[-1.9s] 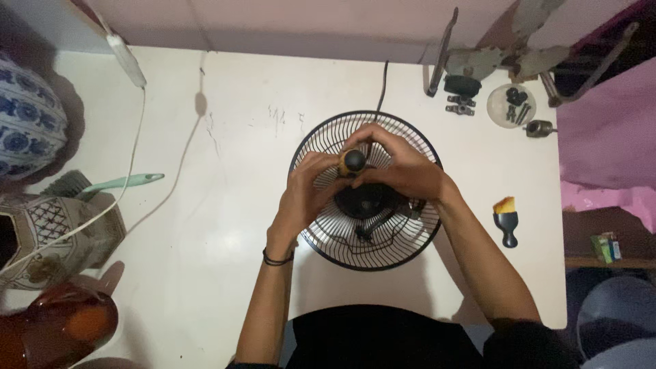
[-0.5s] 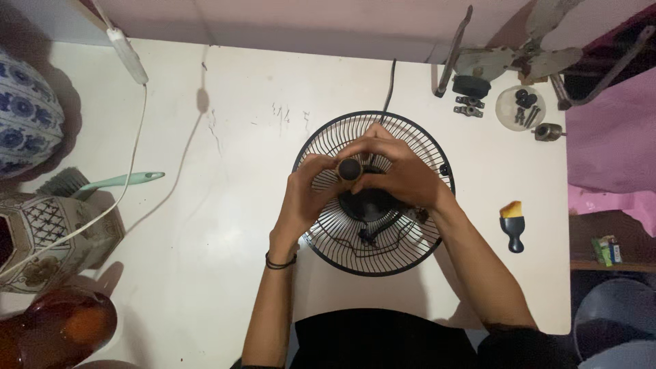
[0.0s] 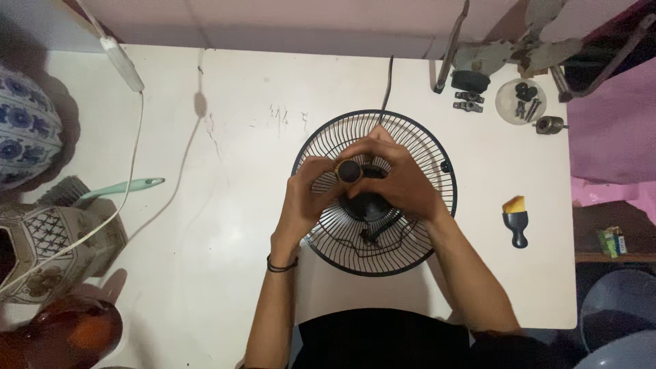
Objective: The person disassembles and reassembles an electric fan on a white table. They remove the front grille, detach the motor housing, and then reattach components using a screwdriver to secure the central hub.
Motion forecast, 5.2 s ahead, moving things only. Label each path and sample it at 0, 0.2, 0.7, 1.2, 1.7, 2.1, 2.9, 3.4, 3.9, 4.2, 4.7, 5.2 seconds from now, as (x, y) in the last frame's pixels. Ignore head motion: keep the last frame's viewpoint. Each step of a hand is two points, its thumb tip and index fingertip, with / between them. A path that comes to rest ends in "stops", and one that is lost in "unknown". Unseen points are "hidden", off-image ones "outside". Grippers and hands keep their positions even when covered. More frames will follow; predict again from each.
yellow and black screwdriver: (347, 171) (347, 169) (370, 170) (521, 182) (510, 205) (500, 200) (503, 207) (494, 208) (500, 220) stops
metal fan motor stator with wires: (419, 211) (419, 211) (419, 211) (448, 197) (447, 199) (441, 203) (430, 195) (395, 178) (376, 174) (372, 181) (389, 166) (380, 158)
left hand: (347, 187)/(341, 166) (347, 187)/(342, 165) (353, 184)/(352, 163) (440, 214)/(448, 181) (438, 214)/(438, 186) (443, 231)/(455, 183) (434, 226)/(433, 175) (401, 211)/(394, 163) (362, 186)/(377, 176) (356, 186)/(371, 176) (363, 206)/(350, 166) (343, 182)/(341, 166)
right hand: (345, 196)/(341, 161) (342, 193)/(342, 161) (357, 184)/(355, 152) (488, 194)/(485, 166) (498, 191)/(503, 181) (482, 187)/(494, 179) (484, 192)/(498, 178) (478, 189)/(506, 170) (411, 217)/(414, 157) (388, 206)/(385, 158) (399, 198)/(398, 138) (390, 196)/(387, 131)

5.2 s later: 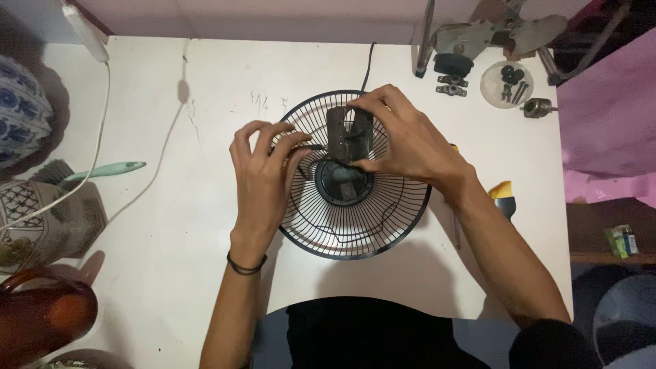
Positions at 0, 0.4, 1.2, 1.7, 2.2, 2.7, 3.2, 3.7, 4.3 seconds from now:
metal fan motor stator with wires: (350, 134) (345, 129) (344, 127) (343, 125) (370, 131) (394, 144) (392, 159) (386, 196) (380, 212)
left hand: (308, 154)/(305, 137) (313, 143)/(305, 134) (317, 140)/(313, 132) (316, 140)/(312, 128) (300, 137)/(304, 118) (305, 179)/(307, 155) (336, 178)/(328, 158) (336, 184)/(344, 169) (344, 193)/(356, 166)
right hand: (360, 172)/(355, 106) (354, 159)/(347, 101) (351, 159)/(347, 102) (348, 159)/(349, 101) (371, 165)/(378, 107) (397, 186)/(401, 120) (391, 195)/(396, 136) (398, 222)/(379, 173) (391, 234)/(375, 190)

